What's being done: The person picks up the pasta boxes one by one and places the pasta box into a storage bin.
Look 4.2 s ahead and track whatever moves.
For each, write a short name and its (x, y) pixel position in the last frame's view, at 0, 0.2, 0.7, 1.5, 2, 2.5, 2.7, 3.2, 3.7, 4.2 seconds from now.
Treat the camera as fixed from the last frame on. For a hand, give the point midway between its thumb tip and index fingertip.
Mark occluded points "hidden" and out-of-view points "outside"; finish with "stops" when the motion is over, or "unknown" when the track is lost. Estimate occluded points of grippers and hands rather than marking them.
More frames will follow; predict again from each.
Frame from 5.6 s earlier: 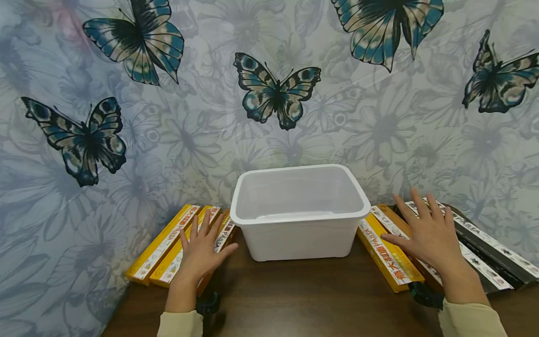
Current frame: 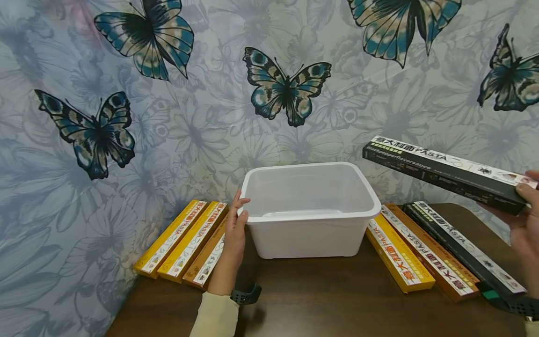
black pasta box: hidden (425, 176) (390, 188) (358, 193) (350, 199) (345, 203) (340, 205) hidden hidden hidden

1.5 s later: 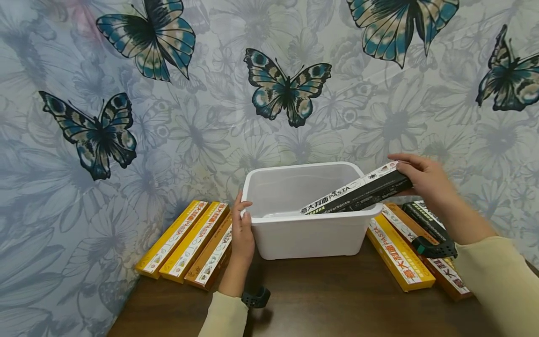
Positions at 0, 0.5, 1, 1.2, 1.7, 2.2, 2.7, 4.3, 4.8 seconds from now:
black pasta box: (358, 193) (351, 198) (345, 202) (341, 204) hidden hidden hidden hidden hidden
black pasta box: (431, 221) (431, 221) (431, 221) (431, 221) (431, 221) (431, 221) (431, 221) (449, 235) (455, 221)
right hand: (394, 160) (369, 171) (358, 184) (353, 189) (362, 189) (405, 189) (449, 211) (490, 259) (504, 234)

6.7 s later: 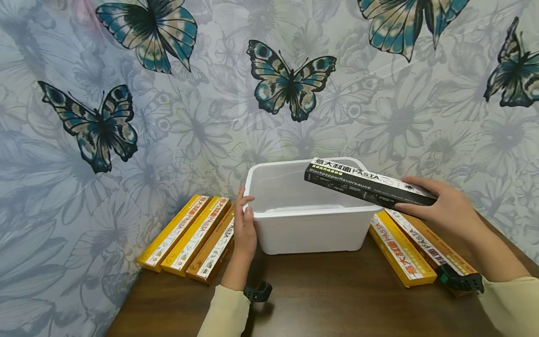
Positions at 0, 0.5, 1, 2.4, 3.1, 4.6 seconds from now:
black pasta box: (369, 184) (368, 188) (358, 188) (304, 206) stops
right hand: (402, 193) (405, 181) (396, 179) (352, 185) (367, 175) (433, 232)

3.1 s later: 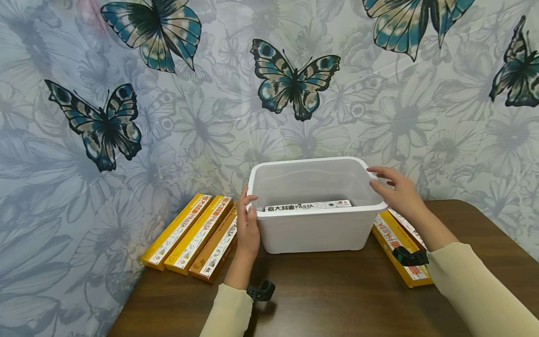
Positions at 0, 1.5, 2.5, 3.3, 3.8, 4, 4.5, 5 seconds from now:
brown pasta box: (409, 227) (409, 227) (438, 236) (452, 235) (460, 226) (460, 226) (460, 218) (463, 199)
right hand: (371, 175) (438, 232) (468, 258) (485, 242) (503, 232) (506, 233) (511, 228) (527, 212)

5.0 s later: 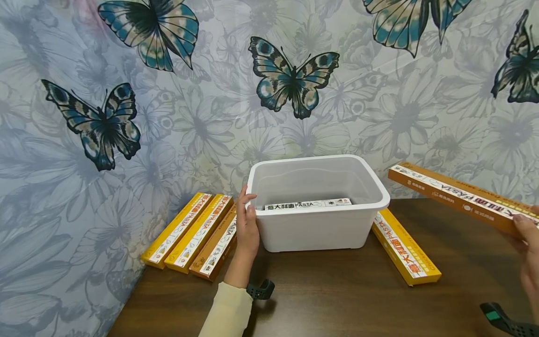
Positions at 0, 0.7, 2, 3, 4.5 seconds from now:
brown pasta box: (460, 198) (442, 182) (369, 186) (344, 196) hidden
right hand: (528, 210) (516, 188) (418, 172) (362, 183) (363, 189)

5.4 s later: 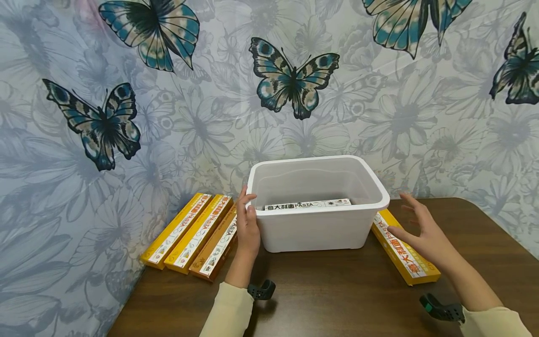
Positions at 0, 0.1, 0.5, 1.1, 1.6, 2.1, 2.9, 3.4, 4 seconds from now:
yellow pasta box: (402, 247) (402, 247) (402, 247) (398, 243) (402, 240) (407, 234) (414, 228) (417, 225) (427, 215)
right hand: (399, 211) (401, 215) (412, 230) (407, 248) (415, 248) (427, 245) (439, 237) (447, 236) (465, 225)

